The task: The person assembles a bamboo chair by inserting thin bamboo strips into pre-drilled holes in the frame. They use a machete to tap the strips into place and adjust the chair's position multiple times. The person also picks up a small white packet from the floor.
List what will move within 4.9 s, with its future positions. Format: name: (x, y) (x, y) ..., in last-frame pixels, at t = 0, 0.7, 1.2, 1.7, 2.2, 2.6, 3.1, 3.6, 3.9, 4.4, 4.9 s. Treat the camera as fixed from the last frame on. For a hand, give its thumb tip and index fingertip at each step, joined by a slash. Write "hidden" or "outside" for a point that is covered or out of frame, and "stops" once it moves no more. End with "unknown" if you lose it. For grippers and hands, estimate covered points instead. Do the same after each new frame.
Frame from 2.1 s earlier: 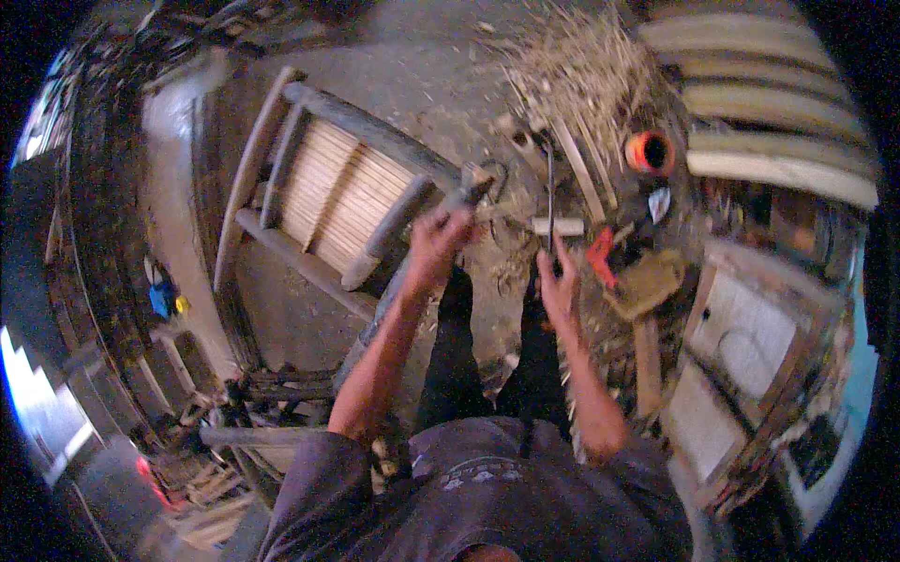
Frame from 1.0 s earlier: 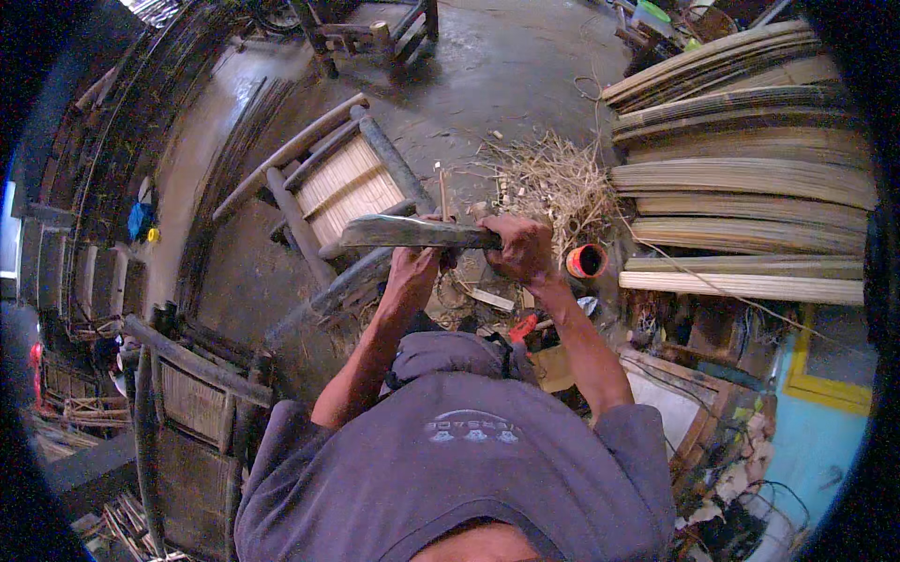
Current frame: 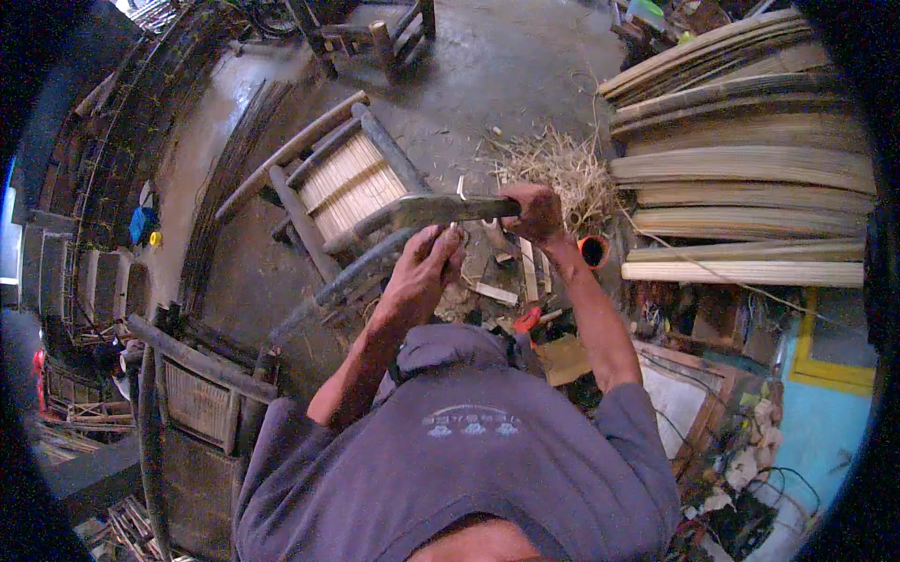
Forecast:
machete: (461, 209) (521, 197) (443, 227) (426, 213) (594, 169) (589, 235) (581, 289) (548, 170) (527, 140) (498, 106) (419, 86)
short bamboo peg: (460, 194) (458, 220) (463, 208) (457, 231) (413, 260) (427, 262) (418, 199) (414, 169) (406, 163) (392, 153) (375, 142)
left hand: (453, 238)/(459, 249) (467, 253)/(472, 272) (463, 251)/(465, 255) (460, 243)/(465, 259) (417, 275)/(419, 263) (429, 265)/(427, 266) (440, 189)/(437, 192) (428, 195)/(426, 200) (437, 209)/(434, 207) (479, 244)/(480, 248) (397, 159)/(403, 164)
right hand: (511, 210)/(509, 191) (524, 195)/(527, 187) (492, 227)/(490, 205) (492, 222)/(490, 201) (588, 219)/(588, 224) (565, 361)/(567, 365) (584, 322)/(590, 329) (566, 196)/(569, 199) (553, 158)/(554, 158) (506, 111)/(507, 111) (435, 83)/(428, 82)

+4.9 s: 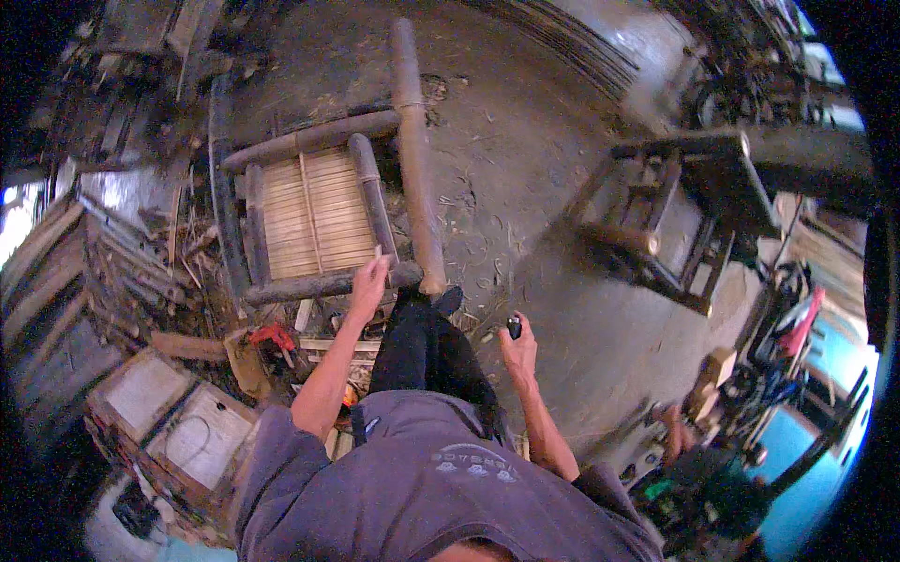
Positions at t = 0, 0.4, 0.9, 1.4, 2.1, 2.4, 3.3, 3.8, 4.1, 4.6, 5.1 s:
machete: (510, 302) (516, 256) (517, 224) (525, 219) (414, 138) (415, 136) (295, 262) (399, 156) (290, 177) (251, 201) (326, 222)
short bamboo peg: (378, 254) (382, 146) (374, 112) (389, 113) (396, 123) (399, 128) (402, 114) stops
left hand: (384, 263)/(385, 265) (407, 159)/(406, 156) (391, 120)/(384, 123) (395, 120)/(392, 117) (404, 123)/(402, 112) (401, 132)/(389, 122) (419, 197)/(379, 185) (418, 196)/(380, 187) (423, 198)/(390, 191) (423, 200)/(393, 197) (426, 195)/(386, 189)
right hand: (503, 331)/(515, 315) (515, 282)/(519, 271) (519, 248)/(522, 238) (527, 245)/(532, 234) (446, 180)/(453, 160) (450, 178)/(459, 158) (409, 180)/(405, 166) (435, 175)/(435, 164) (399, 180)/(396, 168) (393, 174)/(387, 162) (411, 167)/(407, 153)

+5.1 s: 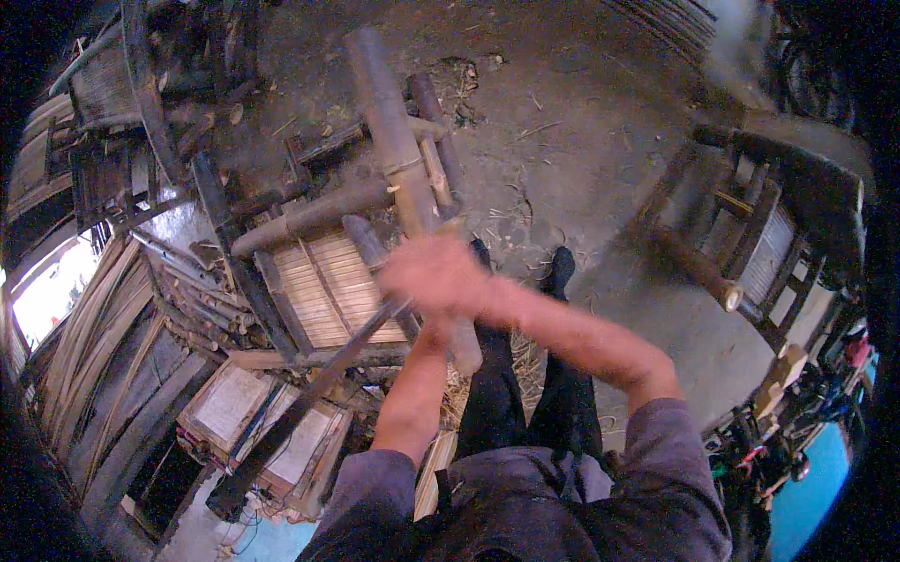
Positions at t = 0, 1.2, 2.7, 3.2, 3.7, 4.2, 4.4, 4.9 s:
machete: (323, 379) (267, 321) (400, 178) (396, 175) (411, 130) (436, 184) (399, 225) (394, 236)
left hand: (457, 248)/(411, 244) (458, 262)/(416, 252) (460, 261)/(412, 260) (459, 260)/(414, 259) (461, 261)/(414, 260) (465, 258)/(421, 255) (467, 259)/(427, 250) (474, 259)/(425, 251)
right hand: (413, 270)/(404, 254) (388, 288)/(383, 271) (428, 197)/(439, 192) (426, 203)/(431, 189) (436, 180)/(443, 174) (458, 228)/(444, 186) (449, 269)/(422, 240) (450, 259)/(417, 237)

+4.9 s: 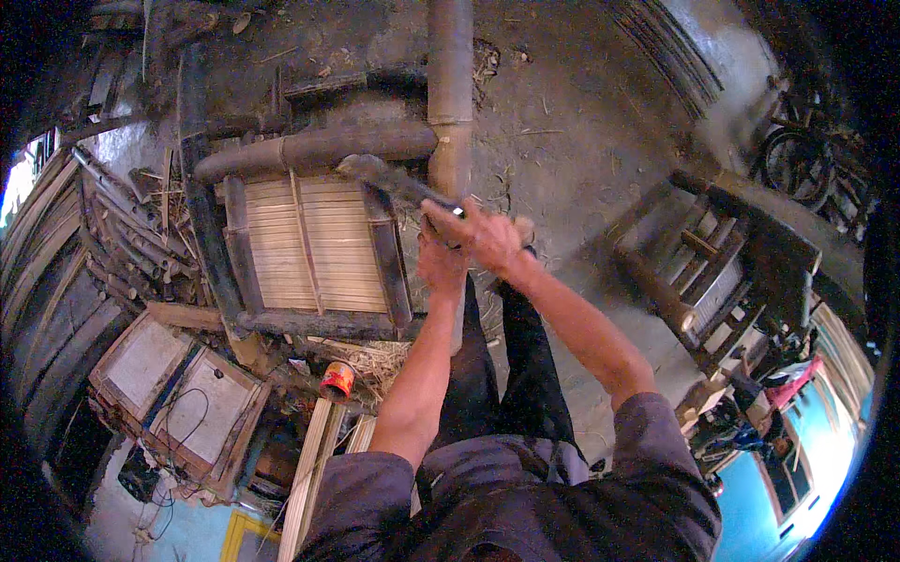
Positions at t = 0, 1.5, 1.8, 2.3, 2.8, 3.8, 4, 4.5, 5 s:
machete: (408, 187) (513, 317) (489, 334) (595, 314) (458, 331) (379, 273) (307, 273) (228, 263) (220, 270)
left hand: (475, 234)/(426, 213) (434, 301)/(415, 274) (415, 388)/(402, 380) (491, 405)/(487, 402) (482, 396)/(482, 392) (431, 406)/(437, 402) (410, 413)/(416, 410) (333, 410)/(340, 407) (259, 389)/(263, 388)
right hand: (461, 227)/(437, 195) (513, 370)/(541, 334) (514, 378)/(534, 340) (576, 320)/(588, 306) (499, 361)/(498, 336) (424, 313)/(442, 301) (352, 310)/(365, 294) (261, 298)/(274, 289) (237, 317)/(249, 309)

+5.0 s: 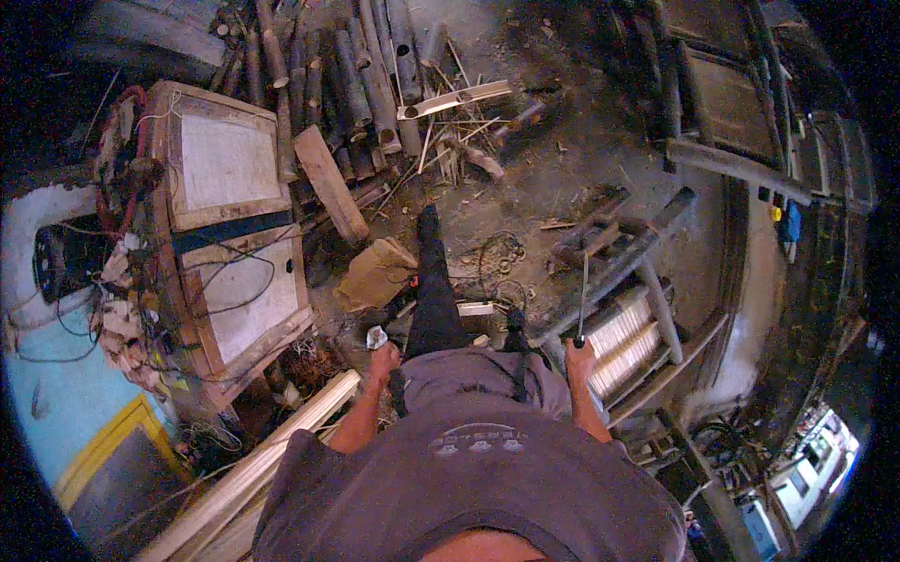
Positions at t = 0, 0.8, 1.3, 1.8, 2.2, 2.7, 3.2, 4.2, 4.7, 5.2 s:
machete: (584, 298) (479, 247) (496, 254) (474, 227) (500, 200) (546, 207) (490, 344) (545, 460) (588, 471) (629, 454)
long thin bamboo strip: (426, 143) (426, 143) (426, 143) (392, 129) (427, 38) (537, 103) (549, 243) (647, 369) (676, 376) (605, 391)
left hand: (398, 349)/(395, 350) (429, 193)/(427, 193) (433, 181)/(428, 175) (374, 168)/(364, 163) (417, 98)/(412, 101) (545, 146)/(526, 158) (576, 254)/(569, 255) (657, 387)/(655, 385) (674, 405)/(672, 401) (628, 409)/(629, 397)
right hand: (569, 338)/(576, 341) (483, 279)/(495, 280) (498, 273)/(510, 270) (474, 263)/(488, 268) (481, 231)/(489, 239) (499, 226)/(501, 240) (451, 345)/(453, 351) (526, 460)/(513, 459) (574, 477)/(563, 478) (614, 475)/(613, 472)

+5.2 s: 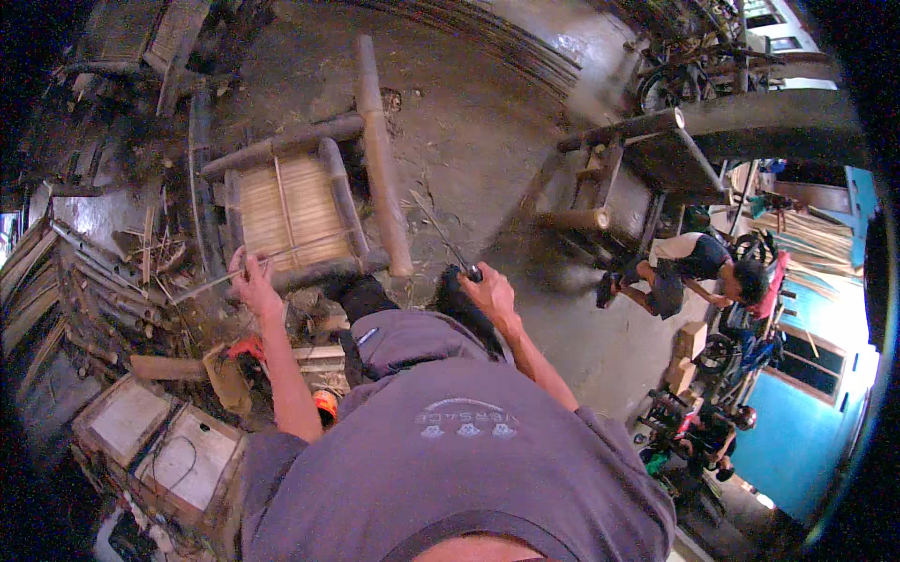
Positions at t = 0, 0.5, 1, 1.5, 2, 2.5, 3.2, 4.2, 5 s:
machete: (447, 239) (515, 253) (494, 244) (488, 248) (496, 224) (510, 202) (598, 209) (494, 218) (489, 213)
long thin bamboo strip: (253, 266) (327, 322) (334, 335) (336, 337) (405, 246) (428, 238) (433, 241) (422, 249) (420, 237)
left hand: (254, 251)/(248, 244) (331, 316)/(317, 308) (331, 336)/(318, 330) (337, 335)/(327, 328) (422, 248)/(417, 237) (460, 199)/(453, 207) (464, 209)/(458, 208) (459, 215)/(451, 225) (442, 206)/(438, 215)
right hand: (464, 276)/(478, 272) (521, 276)/(531, 272) (511, 275)/(523, 260) (507, 279)/(518, 268) (539, 286)/(541, 256) (559, 263)/(563, 249) (576, 249)/(582, 228) (549, 260)/(549, 243) (544, 260)/(546, 239)

